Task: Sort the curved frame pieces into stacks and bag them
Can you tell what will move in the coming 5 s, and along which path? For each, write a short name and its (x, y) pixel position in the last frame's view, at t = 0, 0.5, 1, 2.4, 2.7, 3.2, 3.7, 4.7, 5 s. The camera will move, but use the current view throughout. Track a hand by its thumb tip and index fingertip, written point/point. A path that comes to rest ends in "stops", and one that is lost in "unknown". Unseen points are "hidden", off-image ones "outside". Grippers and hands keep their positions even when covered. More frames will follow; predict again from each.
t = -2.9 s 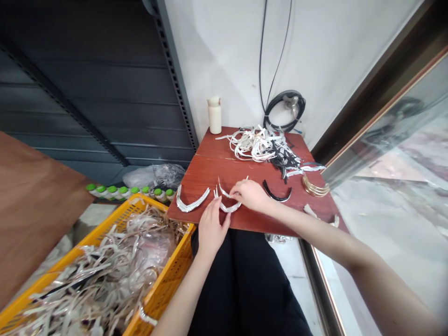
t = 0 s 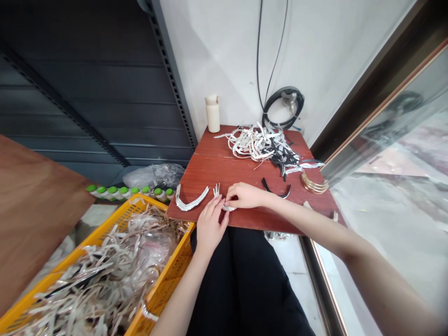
cream curved frame piece: hidden hidden (260, 147) (366, 213) (341, 228) (324, 228) (321, 220) hidden hidden
white curved frame piece: hidden hidden hidden hidden hidden hidden hidden (267, 128) (243, 148)
right hand: (227, 203)/(229, 206) (267, 155)/(267, 151) (258, 146)/(257, 149) (367, 215)/(349, 216) (345, 230)/(341, 232) (327, 230)/(336, 234) (339, 212)/(336, 212) (270, 127)/(268, 125) (246, 138)/(242, 143)

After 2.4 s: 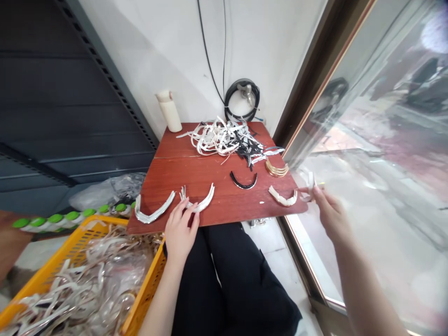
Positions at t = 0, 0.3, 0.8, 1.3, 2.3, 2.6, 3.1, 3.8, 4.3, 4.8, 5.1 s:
stack of white curved frame pieces: (199, 207) (199, 207) (199, 207) (199, 207) (199, 207) (199, 207) (199, 207) (199, 207) (195, 209) (184, 217) (197, 251)
cream curved frame piece: (311, 188) (297, 205) (286, 207) (283, 201) hidden hidden hidden hidden hidden hidden hidden
white curved frame piece: hidden hidden hidden hidden (225, 122) (200, 146) (181, 197) (193, 205) hidden hidden hidden
left hand: (197, 214)/(197, 203) (197, 214)/(197, 203) (198, 213)/(198, 203) (197, 213)/(197, 203) (195, 216)/(198, 205) (196, 215)/(195, 202) (196, 215)/(190, 206) (196, 215)/(193, 203) (196, 215)/(184, 200) (187, 218)/(194, 213) (193, 234)/(200, 231)
right hand: (312, 189)/(302, 192) (300, 206)/(298, 208) (289, 208)/(297, 210) (294, 191)/(293, 191) (227, 121)/(226, 119) (201, 135)/(199, 140) (186, 199)/(185, 199) (196, 207)/(198, 206) (202, 214)/(200, 210) (199, 233)/(195, 228) (212, 235)/(211, 228)

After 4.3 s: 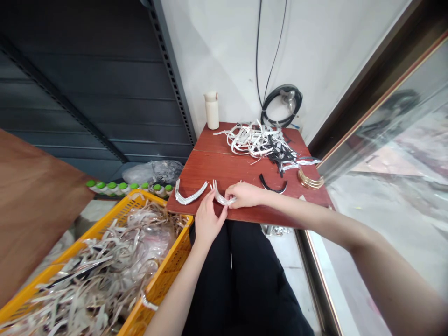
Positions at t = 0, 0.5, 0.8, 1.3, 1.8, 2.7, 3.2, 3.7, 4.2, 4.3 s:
stack of white curved frame pieces: (224, 201) (216, 205) (227, 237) (237, 272) (234, 283) (235, 277) (236, 262) (247, 258) (248, 280) (248, 279)
left hand: (225, 206)/(217, 190) (221, 206)/(225, 203) (226, 221)/(229, 221) (235, 248)/(242, 253) (228, 247)/(234, 256) (231, 250)/(236, 254) (226, 256)/(234, 255) (245, 270)/(245, 265) (223, 298)/(252, 298) (227, 290)/(247, 294)
right hand: (230, 207)/(228, 203) (228, 222)/(224, 218) (245, 226)/(244, 220) (243, 235)/(243, 236) (241, 238)/(239, 236) (245, 237)/(244, 233) (249, 250)/(246, 240) (247, 272)/(240, 252) (263, 271)/(259, 261) (266, 268)/(262, 260)

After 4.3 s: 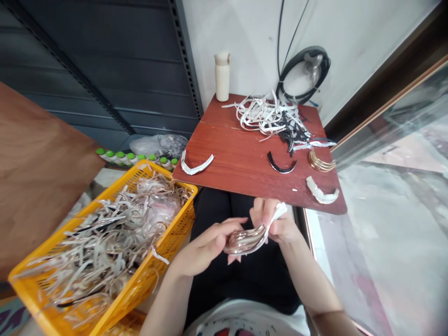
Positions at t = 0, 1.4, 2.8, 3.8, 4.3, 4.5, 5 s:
stack of white curved frame pieces: (249, 240) (243, 215) (225, 222) (209, 213) (202, 209) (213, 204) (214, 207)
left hand: (230, 242)/(246, 252) (250, 239)/(249, 239) (208, 243)/(220, 256) (189, 238)/(184, 273) (162, 203)/(168, 209) (165, 209)/(160, 211) (163, 215)/(157, 217)
right hand: (268, 230)/(265, 224) (237, 219)/(234, 223) (215, 238)/(210, 234) (187, 251)/(199, 254) (210, 205)/(214, 220) (224, 200)/(225, 215) (226, 203)/(226, 218)

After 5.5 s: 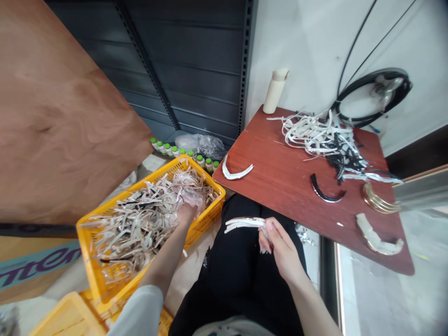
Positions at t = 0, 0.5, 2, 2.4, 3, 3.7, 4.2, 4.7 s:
stack of white curved frame pieces: (255, 222) (257, 221) (256, 220) (256, 220) (260, 218) (312, 222) (285, 226) (285, 226)
clear plastic zip bag: hidden hidden hidden hidden (173, 201) (239, 231) (239, 236) (239, 239)
thin white curved strip: hidden hidden hidden hidden hidden (263, 238) (263, 248) (263, 248)
right hand: (269, 221)/(265, 237) (271, 220)/(267, 235) (270, 219)/(266, 235) (268, 219)/(266, 235) (274, 218)/(271, 234) (328, 225)/(317, 236) (298, 229)/(294, 243) (296, 227)/(292, 243)

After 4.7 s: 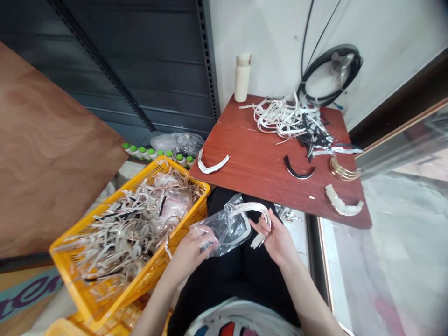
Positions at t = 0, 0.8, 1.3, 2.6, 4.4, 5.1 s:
stack of white curved frame pieces: (261, 209) (269, 209) (261, 216) (303, 220) (274, 218) (246, 230)
clear plastic zip bag: (221, 230) (218, 221) (226, 232) (260, 240) (140, 205) (213, 218)
thin white curved strip: (244, 233) (235, 226) (244, 247) (264, 129) (265, 137) (265, 137)
left hand: (216, 246)/(218, 245) (207, 232)/(207, 237) (222, 247)/(219, 253) (246, 123)/(242, 129) (147, 248)/(156, 240) (214, 241)/(214, 229)
right hand: (271, 208)/(269, 224) (282, 209)/(275, 221) (271, 211)/(267, 225) (316, 222)/(309, 230) (289, 217)/(285, 241) (264, 238)/(256, 252)

